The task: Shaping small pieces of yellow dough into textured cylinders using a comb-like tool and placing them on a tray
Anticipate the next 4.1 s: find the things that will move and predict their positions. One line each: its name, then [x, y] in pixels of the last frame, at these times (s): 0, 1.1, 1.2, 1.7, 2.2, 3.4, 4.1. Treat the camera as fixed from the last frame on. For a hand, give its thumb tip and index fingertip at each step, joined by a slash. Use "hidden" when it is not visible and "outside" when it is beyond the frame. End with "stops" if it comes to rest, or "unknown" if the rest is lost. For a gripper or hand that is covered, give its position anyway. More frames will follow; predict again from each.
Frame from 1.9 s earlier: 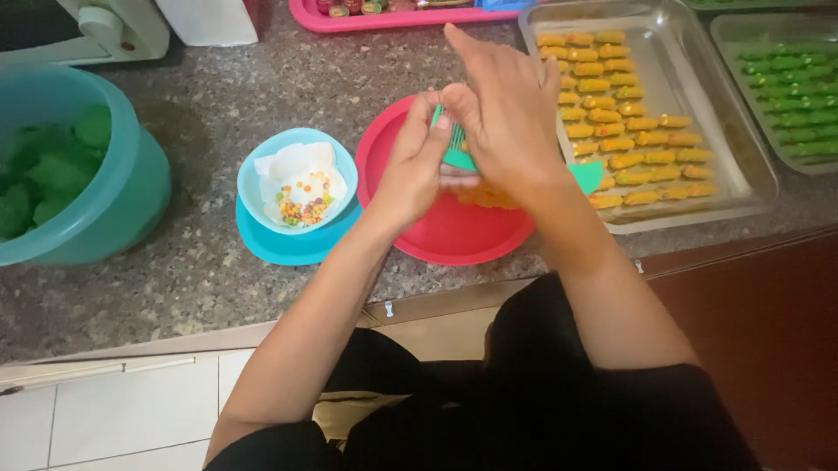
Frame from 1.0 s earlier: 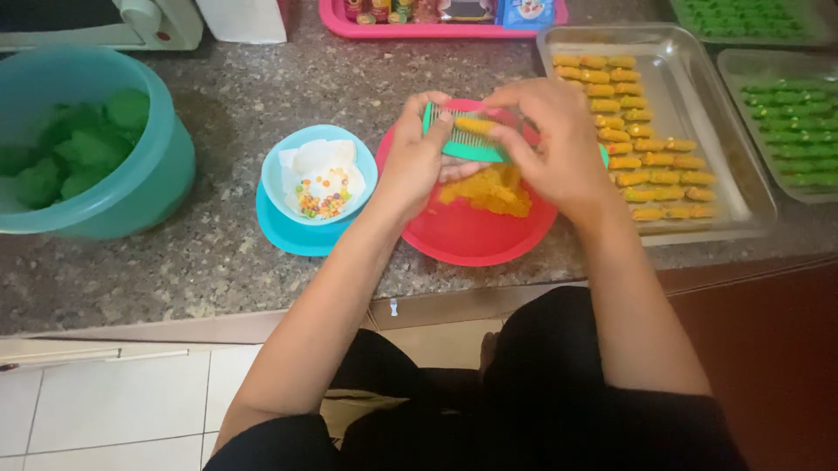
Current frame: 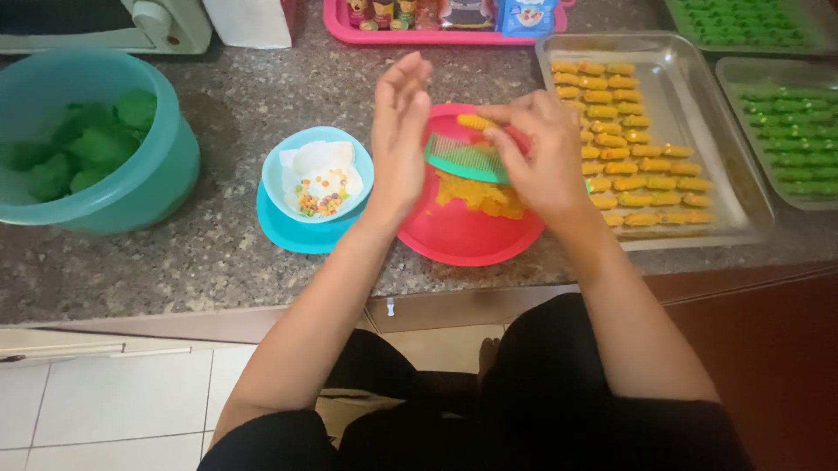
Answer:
small yellow dough cylinder: [475, 122] [416, 131] [416, 133] [431, 145] [431, 151] [237, 133] [235, 133]
left hand: [421, 93]/[417, 56] [405, 89]/[455, 66] [404, 91]/[455, 69] [406, 91]/[479, 90] [419, 96]/[470, 104] [208, 89]/[257, 58] [210, 93]/[250, 58]
right hand: [491, 136]/[483, 115] [421, 157]/[432, 138] [422, 161]/[434, 129] [438, 171]/[430, 122] [438, 178]/[433, 133] [326, 169]/[321, 173] [302, 162]/[313, 159]

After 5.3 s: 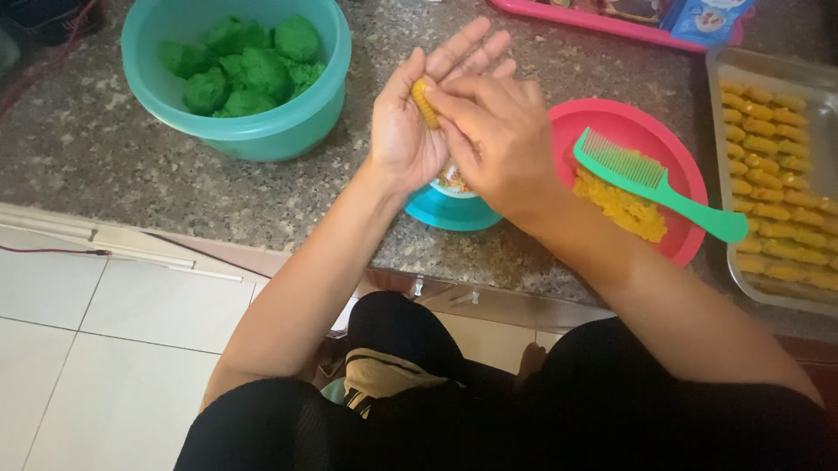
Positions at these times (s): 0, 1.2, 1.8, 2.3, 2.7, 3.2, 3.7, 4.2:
small yellow dough cylinder: [426, 102] [411, 98] [413, 99] [416, 102] [415, 104] [406, 97] [447, 102] [780, 56]
left hand: [419, 48]/[483, 24] [400, 51]/[442, 18] [406, 50]/[447, 17] [405, 51]/[447, 14] [407, 50]/[454, 16] [375, 43]/[439, 3] [346, 54]/[407, 3] [376, 74]/[435, 6]
right hand: [442, 123]/[429, 94] [473, 132]/[477, 131] [474, 129]/[479, 122] [433, 97]/[433, 90] [425, 96]/[435, 85] [431, 107]/[427, 78] [401, 116]/[417, 84] [738, 75]/[747, 60]

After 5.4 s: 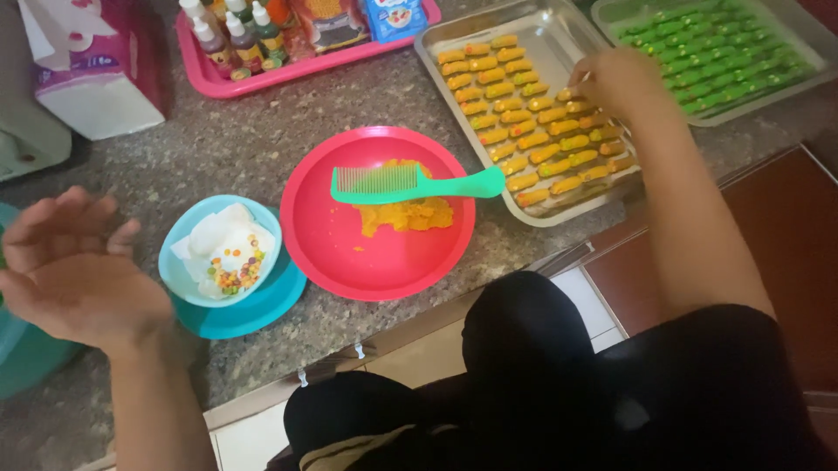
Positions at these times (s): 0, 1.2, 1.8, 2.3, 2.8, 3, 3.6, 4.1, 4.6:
green plastic comb: [403, 184] [367, 189] [422, 165] stops
small yellow dough cylinder: hidden hidden hidden [418, 191] [334, 189] [342, 187] [336, 193] hidden hidden
left hand: [7, 286]/[67, 229] [375, 322]/[387, 304] [378, 332]/[399, 311] [396, 333]/[383, 295] [286, 137]/[340, 101] [297, 129]/[360, 105] [292, 130]/[364, 105] [293, 154]/[344, 111] [262, 169]/[322, 99]
right hand: [579, 92]/[577, 91] [411, 186]/[399, 170] [417, 223]/[441, 205] [419, 202]/[409, 190] [354, 197]/[331, 183] [359, 195]/[330, 175] [347, 202]/[342, 181] [312, 207]/[286, 116] [269, 293]/[211, 176]

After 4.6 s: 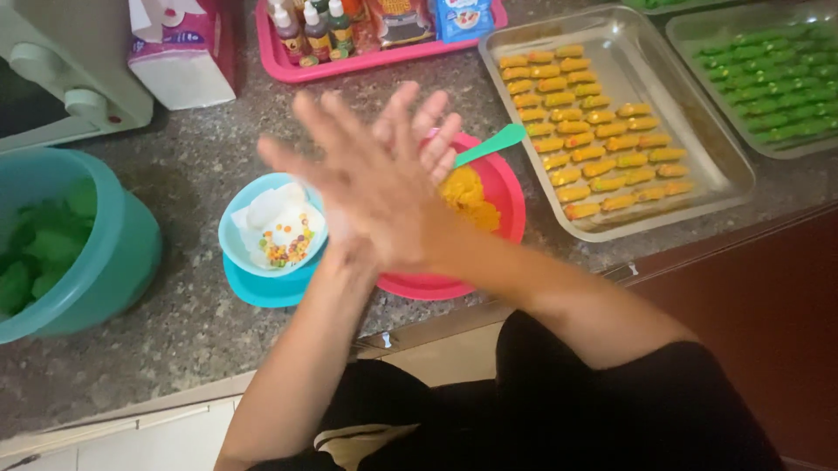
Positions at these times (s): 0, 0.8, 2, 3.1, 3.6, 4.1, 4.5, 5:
small yellow dough cylinder: hidden hidden hidden [353, 174] [369, 175] [377, 184] [384, 190] [392, 198]
left hand: [332, 146]/[394, 86] [317, 145]/[396, 105] [324, 139]/[414, 112] [256, 125]/[344, 71] [294, 132]/[380, 92] [310, 152]/[340, 87] [310, 130]/[387, 81] [319, 135]/[407, 109]
right hand: [325, 261]/[287, 146] [317, 215]/[288, 98] [334, 136]/[324, 29] [385, 184]/[364, 141] [378, 184]/[373, 159] [330, 195]/[306, 108] [336, 195]/[302, 101] [345, 130]/[353, 47]

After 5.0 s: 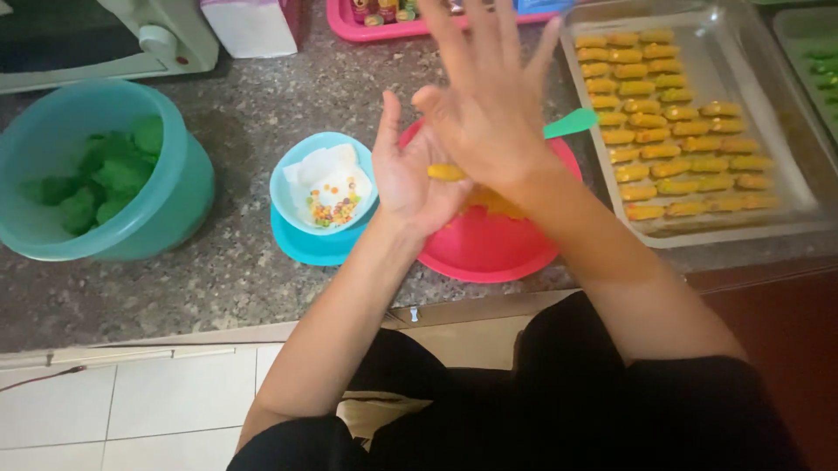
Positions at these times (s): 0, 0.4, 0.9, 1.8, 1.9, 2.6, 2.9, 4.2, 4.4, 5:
green plastic comb: [555, 128] [555, 128] [555, 128] [482, 152] [487, 147] [514, 134] [478, 126] [482, 140] [488, 146] [489, 155]
small yellow dough cylinder: [446, 171] [436, 166] [410, 148] [464, 117] [468, 107] [509, 70] [489, 113] hidden hidden [490, 134]
left hand: [381, 96]/[477, 78] [373, 87]/[456, 65] [331, 88]/[410, 45] [371, 85]/[402, 50] [384, 89]/[402, 54] [457, 107]/[477, 85] [447, 102]/[465, 77] [439, 105]/[475, 107] [445, 103]/[484, 102] [472, 126]/[486, 112]
right hand: [410, 93]/[432, 3] [414, 105]/[407, 9] [417, 162]/[409, 132] [461, 130]/[476, 106] [462, 119]/[479, 98] [506, 77]/[522, 55] [487, 127]/[496, 104] [447, 116]/[460, 34] [453, 103]/[469, 22] [476, 70]/[494, 4]

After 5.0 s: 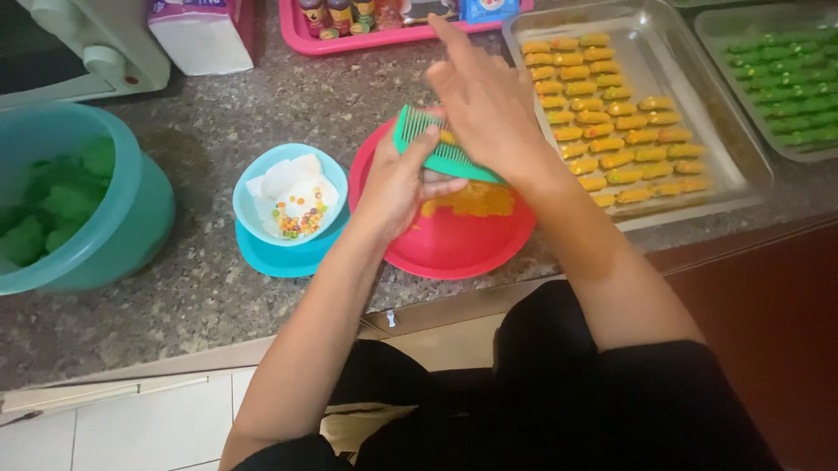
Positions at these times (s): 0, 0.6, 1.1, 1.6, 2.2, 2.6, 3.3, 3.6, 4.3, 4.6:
green plastic comb: [448, 154] [431, 142] [480, 166] stops
small yellow dough cylinder: [448, 136] [432, 125] [440, 110] [381, 152] [393, 163] [394, 162] [187, 152] [200, 170] [189, 179] [213, 170]
left hand: [430, 129]/[444, 116] [403, 115]/[418, 104] [410, 120]/[398, 84] [335, 100]/[407, 71] [352, 100]/[434, 100] [370, 103]/[436, 99] [150, 112]/[175, 98] [164, 133]/[186, 83] [157, 142]/[174, 81] [173, 129]/[196, 86]
right hand: [429, 76]/[440, 15] [445, 135]/[433, 113] [453, 121]/[454, 108] [394, 171]/[385, 142] [412, 192]/[378, 139] [399, 192]/[379, 149] [322, 182]/[315, 178] [280, 198]/[285, 196] [284, 197]/[292, 192] [228, 163]/[237, 151]

